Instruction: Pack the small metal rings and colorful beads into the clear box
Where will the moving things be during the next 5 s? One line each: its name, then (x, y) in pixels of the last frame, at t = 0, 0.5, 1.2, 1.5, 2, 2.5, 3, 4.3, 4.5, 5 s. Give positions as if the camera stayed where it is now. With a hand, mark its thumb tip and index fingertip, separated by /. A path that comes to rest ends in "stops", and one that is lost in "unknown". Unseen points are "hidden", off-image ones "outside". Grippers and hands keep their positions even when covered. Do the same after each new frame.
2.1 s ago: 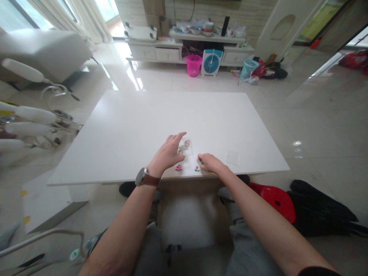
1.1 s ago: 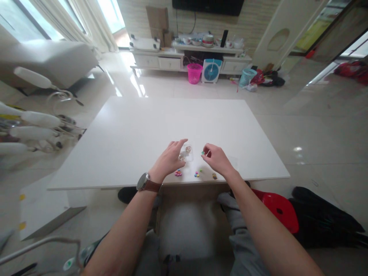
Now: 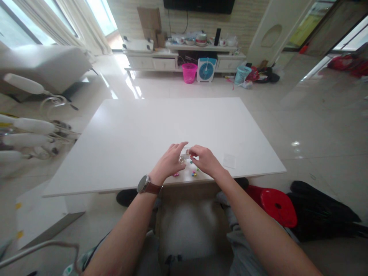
teal bead: (191, 161) hidden hidden hidden (190, 163) hidden hidden (188, 163) (186, 161) (184, 165)
left hand: (183, 163)/(190, 144) (183, 163)/(191, 145) (181, 165)/(190, 146) (181, 166)/(190, 147) (181, 165)/(188, 146) (180, 165)/(187, 145) (180, 164)/(187, 145) (179, 164)/(185, 144) (178, 163)/(183, 144) (177, 167)/(179, 146)
right hand: (193, 157)/(189, 158) (191, 159)/(188, 162) (191, 162)/(191, 163) (192, 161)/(191, 163) (194, 161)/(193, 164) (194, 165)/(189, 165) (194, 165)/(189, 163) (193, 164)/(188, 162) (200, 158)/(196, 157) (199, 169)/(196, 169)

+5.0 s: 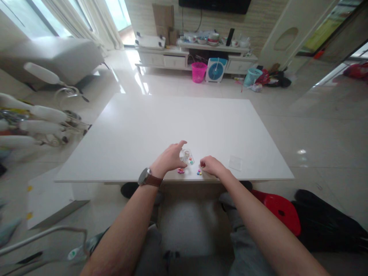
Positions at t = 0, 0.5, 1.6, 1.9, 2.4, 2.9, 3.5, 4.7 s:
green bead: (202, 169) (202, 167) (193, 160) (194, 160) (193, 161) (191, 160) hidden (189, 157)
yellow bead: (201, 174) (201, 174) (201, 174) (201, 174) (201, 174) (200, 172) (197, 160) (189, 159)
left hand: (184, 164)/(188, 144) (181, 165)/(187, 146) (187, 166)/(195, 147) (187, 167)/(196, 147) (186, 166)/(193, 145) (185, 165)/(191, 144) (187, 165)/(195, 145) (184, 161)/(189, 141)
right hand: (205, 168)/(201, 168) (205, 166)/(202, 168) (195, 164)/(195, 166) (195, 162)/(194, 163) (204, 164)/(203, 164) (203, 174)/(200, 175) (200, 160)/(200, 163) (201, 171)/(198, 171)

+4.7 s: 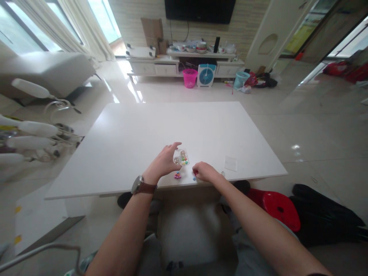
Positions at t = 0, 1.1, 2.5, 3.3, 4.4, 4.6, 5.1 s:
clear plastic box: (181, 158) (187, 161) (188, 160) (185, 157) (188, 157) (187, 159) (186, 161)
magenta bead: (194, 172) (192, 163) (192, 159) (189, 159) hidden hidden hidden
blue bead: (194, 179) (194, 179) (194, 179) (190, 173) (193, 158) (191, 160) hidden
left hand: (179, 166)/(183, 146) (185, 168)/(193, 149) (186, 167)/(189, 147) (184, 166)/(186, 145) (186, 165)/(191, 146) (185, 166)/(192, 148) (185, 166)/(193, 150)
right hand: (198, 174)/(195, 175) (193, 165)/(193, 166) (194, 158)/(194, 161) (195, 176)/(191, 177) (193, 161)/(191, 162) (191, 163)/(191, 164) (192, 165)/(191, 167)

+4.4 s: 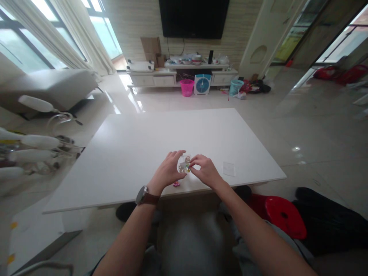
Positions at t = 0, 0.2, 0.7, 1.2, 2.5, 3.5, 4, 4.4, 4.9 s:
clear plastic box: (184, 165) (183, 166) (183, 169) (185, 168) (187, 163) (200, 176) (197, 178) stops
left hand: (183, 172)/(187, 154) (183, 173)/(188, 155) (183, 174)/(190, 157) (183, 175)/(190, 157) (186, 172)/(188, 150) (198, 184)/(201, 167) (177, 182)/(179, 173) (178, 185)/(180, 183) (173, 186)/(178, 182)
right hand: (190, 168)/(188, 170) (189, 170)/(188, 172) (190, 172)/(188, 174) (190, 171)/(189, 171) (186, 165)/(189, 163) (211, 155)/(213, 151) (209, 156)/(210, 151) (203, 159)/(203, 154) (189, 168)/(188, 165)

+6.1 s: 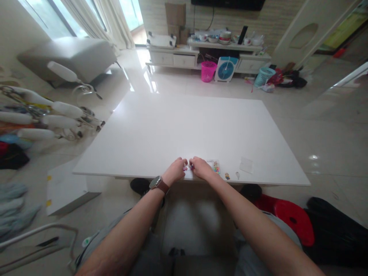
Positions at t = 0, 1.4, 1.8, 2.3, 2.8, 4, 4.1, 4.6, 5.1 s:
pink bead: (187, 166) (206, 156) (209, 151) (206, 146) (209, 155) (212, 165) hidden hidden hidden
red-orange bead: hidden hidden hidden hidden hidden (203, 148) (205, 150) (207, 151) (209, 163)
left hand: (181, 172)/(187, 166) (205, 155)/(204, 154) (210, 150)/(208, 149) (205, 147)/(205, 145) (205, 145)/(201, 144) (207, 151)/(203, 145) (208, 152)/(204, 146) (210, 150)/(206, 148) (202, 154)/(204, 149)
right hand: (194, 167)/(190, 167) (207, 157)/(207, 158) (210, 151)/(208, 152) (206, 147)/(206, 148) (210, 155)/(210, 157) (210, 151)/(209, 150) (208, 152)/(207, 151) (209, 152)/(207, 153) (211, 162)/(211, 165)

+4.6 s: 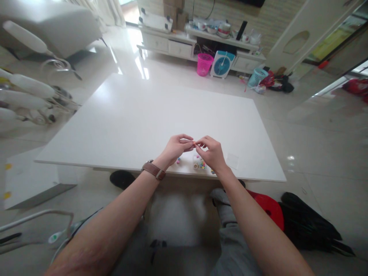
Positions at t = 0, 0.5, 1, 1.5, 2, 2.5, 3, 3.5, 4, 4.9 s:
clear plastic box: (199, 163) (199, 163) (199, 163) (199, 163) (197, 162) (188, 162) stops
red-orange bead: (194, 143) (197, 157) (197, 158) (198, 158) (196, 158) (188, 158) hidden hidden hidden hidden
light pink bead: hidden hidden hidden hidden hidden (174, 159) (184, 152) (181, 152) (181, 148) (183, 152)
left hand: (198, 143)/(194, 141) (190, 147)/(191, 141) (186, 145)/(190, 141) (183, 145)/(188, 143) (170, 159)/(177, 157) (169, 160)/(174, 162) (182, 155)/(183, 154) (181, 154)/(184, 151) (183, 152)/(183, 148) (184, 154)/(186, 155)
right hand: (197, 145)/(194, 146) (198, 156)/(198, 159) (198, 159)/(198, 159) (199, 157)/(198, 157) (199, 169)/(194, 157) (191, 168)/(188, 153) (190, 156)/(187, 155) (183, 153)/(181, 154) (184, 151)/(183, 152) (186, 153)/(183, 155)

